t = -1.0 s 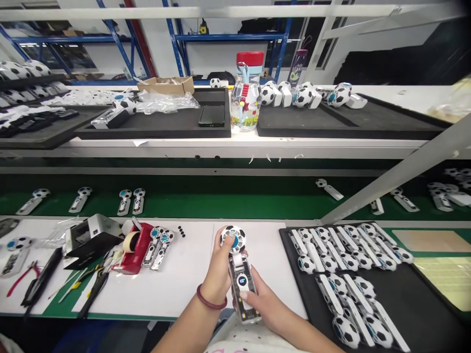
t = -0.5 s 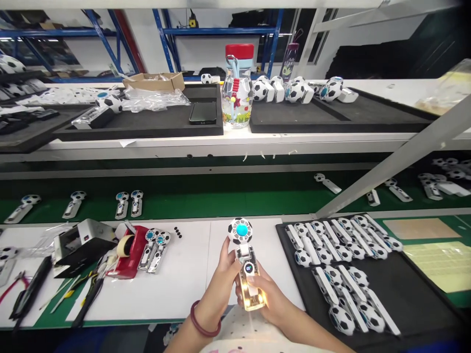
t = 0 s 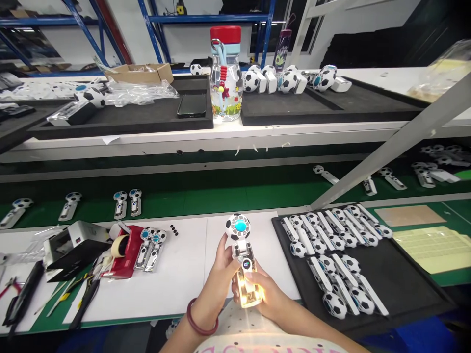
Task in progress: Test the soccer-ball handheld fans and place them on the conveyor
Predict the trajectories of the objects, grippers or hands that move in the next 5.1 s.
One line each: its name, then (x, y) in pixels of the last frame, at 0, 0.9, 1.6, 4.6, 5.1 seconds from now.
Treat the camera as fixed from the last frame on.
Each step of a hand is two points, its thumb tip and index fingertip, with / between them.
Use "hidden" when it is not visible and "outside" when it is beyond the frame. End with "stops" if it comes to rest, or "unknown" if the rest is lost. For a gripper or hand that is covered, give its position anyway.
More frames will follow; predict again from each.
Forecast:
soccer-ball handheld fan: (244, 260) (244, 261) (245, 262) (317, 184) (317, 184)
soccer-ball handheld fan: (135, 202) (135, 202) (135, 202) (135, 202) (188, 157)
left hand: (243, 253)/(227, 233) (240, 255)/(228, 236) (242, 255)/(226, 237) (188, 208)/(182, 207) (190, 202)/(183, 203)
right hand: (245, 274)/(238, 261) (246, 285)/(239, 261) (249, 287)/(240, 259) unknown

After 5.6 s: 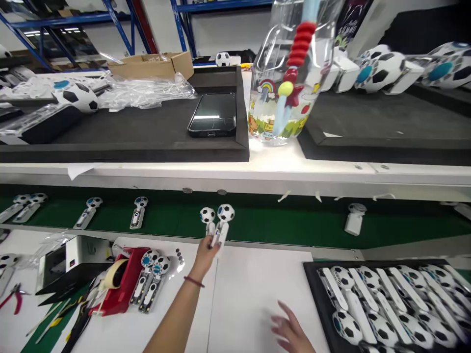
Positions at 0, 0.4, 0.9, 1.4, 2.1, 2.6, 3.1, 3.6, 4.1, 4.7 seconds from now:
soccer-ball handheld fan: (209, 225) (257, 288) outside outside outside outside outside outside outside outside
soccer-ball handheld fan: (222, 225) (305, 350) outside outside outside outside outside outside outside outside
left hand: (218, 243)/(218, 241) outside/(273, 343) outside outside outside/(241, 351) outside outside outside outside outside

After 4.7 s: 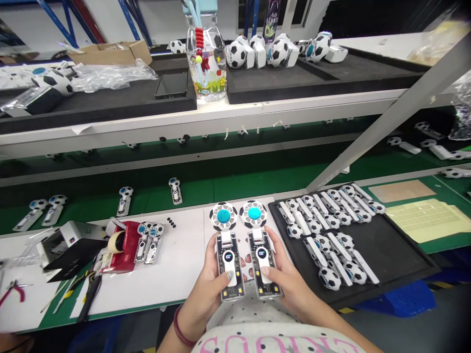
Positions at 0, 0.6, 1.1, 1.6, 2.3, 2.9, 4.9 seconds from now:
soccer-ball handheld fan: (227, 251) (189, 255) (175, 239) (165, 227) (248, 174) stops
soccer-ball handheld fan: (260, 248) (285, 236) hidden hidden (291, 175) stops
soccer-ball handheld fan: (175, 190) (175, 190) (175, 190) (175, 190) (175, 190) (197, 163) hidden
soccer-ball handheld fan: (124, 200) (124, 200) (124, 200) (124, 200) (124, 200) (124, 200) (181, 177)
left hand: (232, 267)/(219, 234) (196, 275)/(191, 241) unknown
right hand: (263, 263)/(264, 229) (285, 255)/(284, 217) unknown

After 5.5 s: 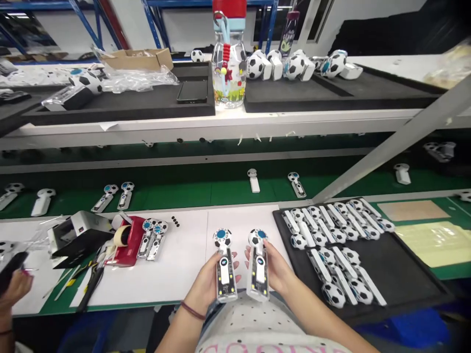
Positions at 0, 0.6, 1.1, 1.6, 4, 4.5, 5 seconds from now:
soccer-ball handheld fan: (258, 263) (265, 270) (267, 269) (267, 268) hidden hidden (283, 255)
soccer-ball handheld fan: (224, 263) (232, 270) (235, 268) (234, 265) hidden hidden (201, 254)
left hand: (224, 253)/(227, 251) (236, 278)/(230, 252) (242, 277)/(235, 248) (241, 275)/(237, 248) unknown
right hand: (261, 241)/(253, 247) (266, 276)/(264, 247) (269, 280)/(265, 244) (268, 276)/(268, 241) unknown

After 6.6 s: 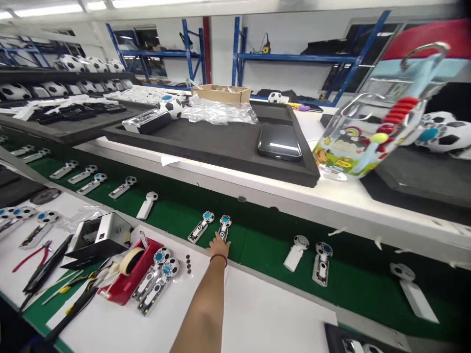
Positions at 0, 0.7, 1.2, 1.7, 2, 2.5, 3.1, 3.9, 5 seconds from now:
soccer-ball handheld fan: (201, 227) (212, 225) (266, 312) outside outside outside outside outside outside
soccer-ball handheld fan: (223, 229) (223, 231) outside hidden hidden hidden outside hidden hidden
left hand: (228, 241)/(220, 236) (218, 238)/(215, 235) outside outside outside outside outside outside unknown

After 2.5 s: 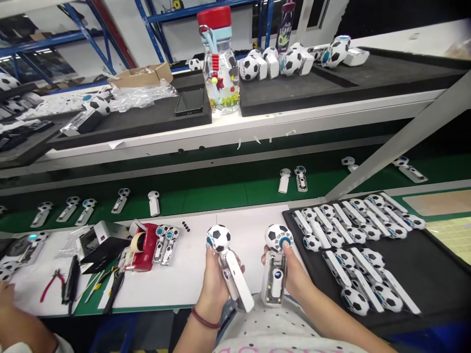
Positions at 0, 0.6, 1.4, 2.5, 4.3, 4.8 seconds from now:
soccer-ball handheld fan: (229, 266) (239, 261) (237, 262) (239, 265) hidden hidden
soccer-ball handheld fan: (277, 263) (274, 251) (275, 254) (278, 256) hidden (326, 231)
left hand: (214, 243)/(230, 253) (245, 267)/(239, 252) (247, 272)/(234, 246) (248, 282)/(234, 247) unknown
right hand: (283, 240)/(268, 250) (274, 256)/(275, 240) (274, 265)/(276, 238) (279, 274)/(280, 240) unknown

